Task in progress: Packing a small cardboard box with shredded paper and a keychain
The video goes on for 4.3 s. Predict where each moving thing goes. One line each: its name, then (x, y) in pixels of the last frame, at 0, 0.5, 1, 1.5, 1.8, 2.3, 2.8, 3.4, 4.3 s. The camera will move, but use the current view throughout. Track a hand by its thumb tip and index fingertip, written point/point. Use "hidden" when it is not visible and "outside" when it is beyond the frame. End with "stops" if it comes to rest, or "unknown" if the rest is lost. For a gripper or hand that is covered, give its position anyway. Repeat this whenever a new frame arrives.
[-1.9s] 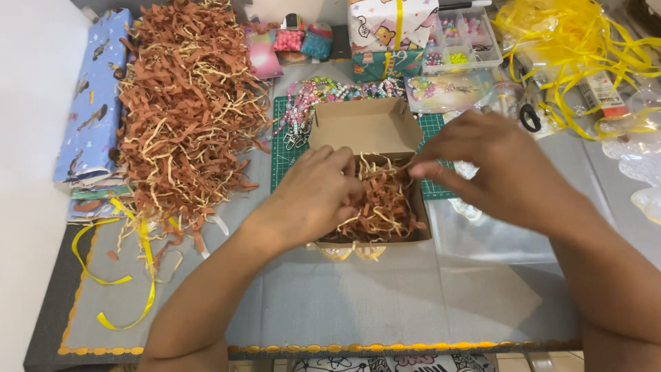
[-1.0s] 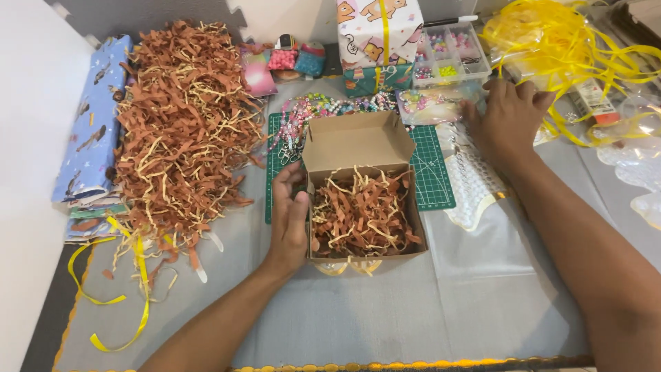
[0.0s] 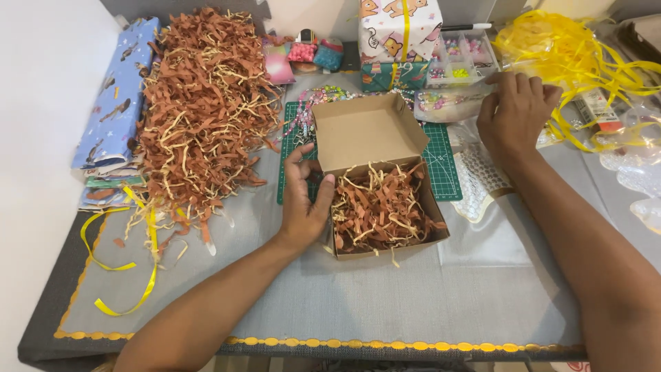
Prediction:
beaded keychain in a clear packet: (454, 103) (505, 92) (430, 103) (403, 99) (393, 103) (391, 107) (385, 116) (385, 109) (396, 105)
left hand: (330, 178)/(313, 148) (312, 158)/(297, 139) (404, 81)/(399, 49) (384, 67)/(384, 47) (371, 62)/(372, 53) (364, 61)/(363, 50) (359, 59)/(360, 50) (383, 69)/(377, 64) (368, 63)/(364, 60)
right hand: (496, 95)/(493, 84) (520, 56)/(522, 49) (431, 46)/(458, 22) (406, 73)/(402, 76) (400, 81)/(394, 64) (411, 69)/(400, 50) (418, 62)/(414, 36) (432, 71)/(410, 77) (415, 59)/(416, 57)

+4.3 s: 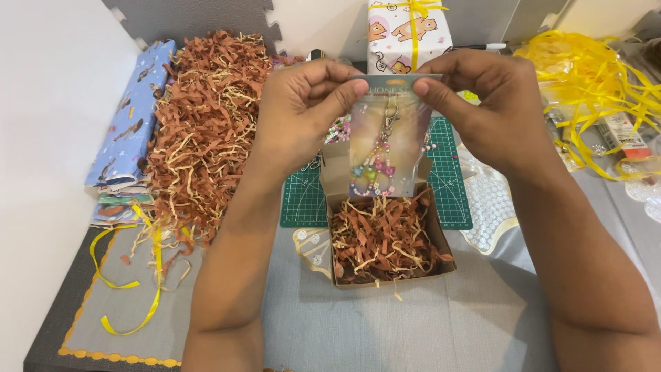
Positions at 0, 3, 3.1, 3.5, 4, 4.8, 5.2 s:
small brown cardboard box: (388, 221) (388, 221) (388, 221) (372, 225) (371, 223) stops
beaded keychain in a clear packet: (389, 136) hidden (315, 119) (320, 119) (325, 120) stops
small bunch of brown shredded paper: (386, 238) (374, 237) (372, 238) (364, 250) (352, 263) (355, 246) (358, 247)
right hand: (414, 85)/(416, 83) (388, 224)/(392, 216) (371, 232)/(369, 219) (370, 241)/(368, 232) (350, 272)/(323, 239) (348, 264)/(353, 234) (354, 236)/(349, 216)

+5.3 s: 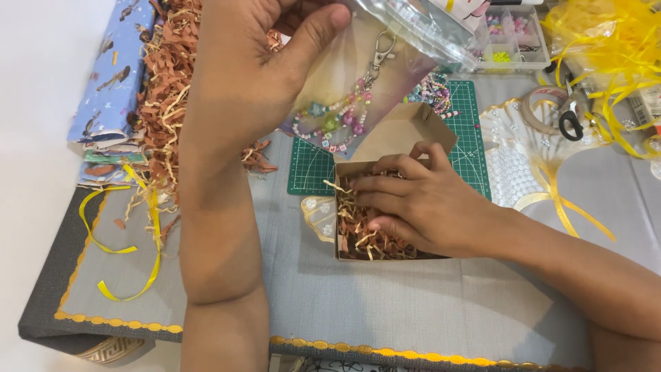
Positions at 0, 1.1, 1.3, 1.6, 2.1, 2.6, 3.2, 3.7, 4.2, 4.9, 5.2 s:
beaded keychain in a clear packet: (364, 77) (374, 76) (377, 76) (382, 77) (408, 123) (421, 142) (443, 143) (401, 218) (404, 210) (405, 216) (405, 216)
small bunch of brown shredded paper: (377, 222) (392, 214) (395, 213) (391, 214) (407, 254) stops
left hand: (346, 8)/(342, 19) (346, 14)/(344, 22) (349, 14)/(345, 23) (350, 17)/(345, 27) (403, 88)/(400, 89) (414, 112)/(403, 115) (406, 131)/(395, 117) (351, 200)/(359, 181) (351, 198)/(361, 165) (351, 121)/(342, 82) (309, 121)/(299, 133)
right hand: (371, 226)/(359, 204) (443, 222)/(401, 213) (469, 212)/(454, 226) (434, 216)/(393, 205) (512, 123)/(503, 123) (491, 115)/(459, 98) (485, 124)/(512, 127) (440, 213)/(428, 182) (442, 199)/(430, 169) (431, 177)/(427, 173) (455, 115)/(461, 107)

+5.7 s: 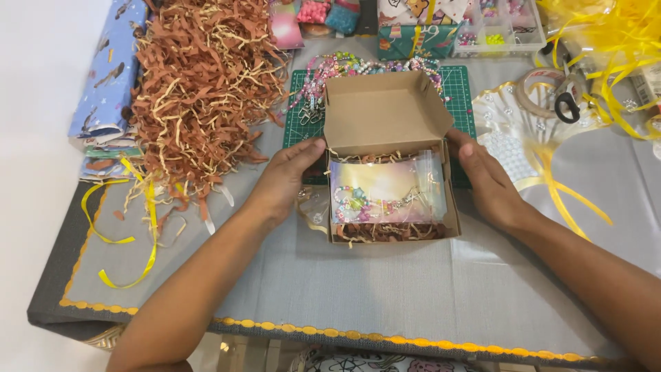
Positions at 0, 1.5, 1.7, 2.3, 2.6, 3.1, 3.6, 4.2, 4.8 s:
small brown cardboard box: (390, 170) (385, 171) (388, 174) (388, 175) (388, 176) (388, 175) (390, 176) (383, 179) (393, 203)
beaded keychain in a clear packet: (386, 190) (386, 190) (386, 190) (377, 201) (380, 202) (380, 203) (382, 209) (380, 212) hidden
left hand: (321, 142)/(332, 136) (340, 171)/(335, 146) (315, 171)/(308, 148) (323, 173)/(319, 173) (331, 190)/(331, 191) (334, 209)/(329, 199) (332, 202)/(340, 180) (307, 164)/(308, 156) (303, 210)/(338, 171)
right hand: (459, 134)/(433, 121) (447, 174)/(442, 138) (449, 172)/(446, 134) (449, 174)/(447, 136) (449, 174)/(447, 137) (449, 175)/(446, 137) (448, 176)/(446, 139) (456, 180)/(443, 163) (458, 181)/(423, 170)

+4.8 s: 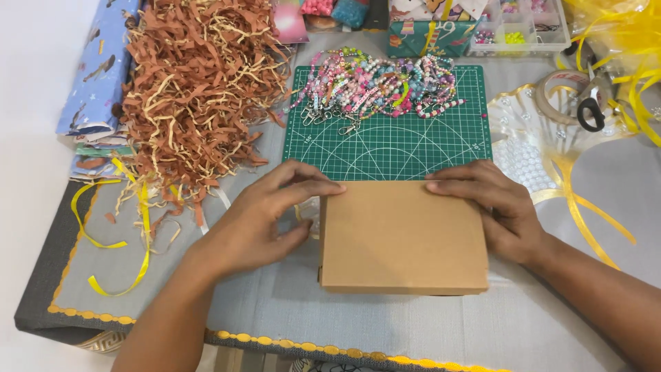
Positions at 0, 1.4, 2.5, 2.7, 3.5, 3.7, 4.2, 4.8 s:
small brown cardboard box: (403, 236) (389, 174) (395, 175) (392, 176) (388, 172) (387, 159) (379, 155) (370, 156)
left hand: (303, 226)/(341, 187) (326, 218)/(320, 144) (328, 210)/(326, 145) (329, 209)/(325, 145) (346, 216)/(313, 135) (342, 204)/(308, 133) (332, 191)/(331, 153) (324, 183)/(318, 146)
right hand: (471, 202)/(433, 187) (446, 237)/(454, 143) (460, 219)/(438, 165) (456, 219)/(434, 169) (429, 224)/(453, 148) (431, 212)/(461, 148) (437, 206)/(446, 192) (428, 229)/(434, 195)

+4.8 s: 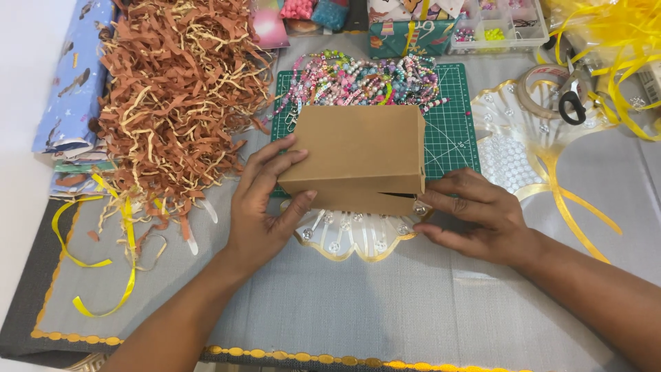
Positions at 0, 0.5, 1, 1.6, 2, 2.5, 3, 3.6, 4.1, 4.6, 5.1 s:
small brown cardboard box: (355, 159) (363, 160) (360, 162) (399, 157) (517, 71) (504, 84) (523, 71) (542, 71) stops
left hand: (310, 189)/(302, 152) (320, 202)/(315, 165) (320, 203)/(315, 166) (337, 237)/(324, 172) (333, 215)/(330, 175) (331, 211)/(337, 189) (334, 215)/(328, 180) (337, 215)/(327, 171) (328, 141)/(325, 115) (321, 136)/(321, 115) (336, 143)/(342, 132)
right hand: (418, 229)/(421, 196) (419, 214)/(426, 204) (417, 214)/(416, 183) (419, 206)/(446, 144) (516, 123)/(576, 59) (515, 129)/(555, 73) (543, 120)/(575, 66) (518, 142)/(568, 58) (401, 136)/(397, 116) (344, 124)/(352, 120) (368, 108)/(364, 105)

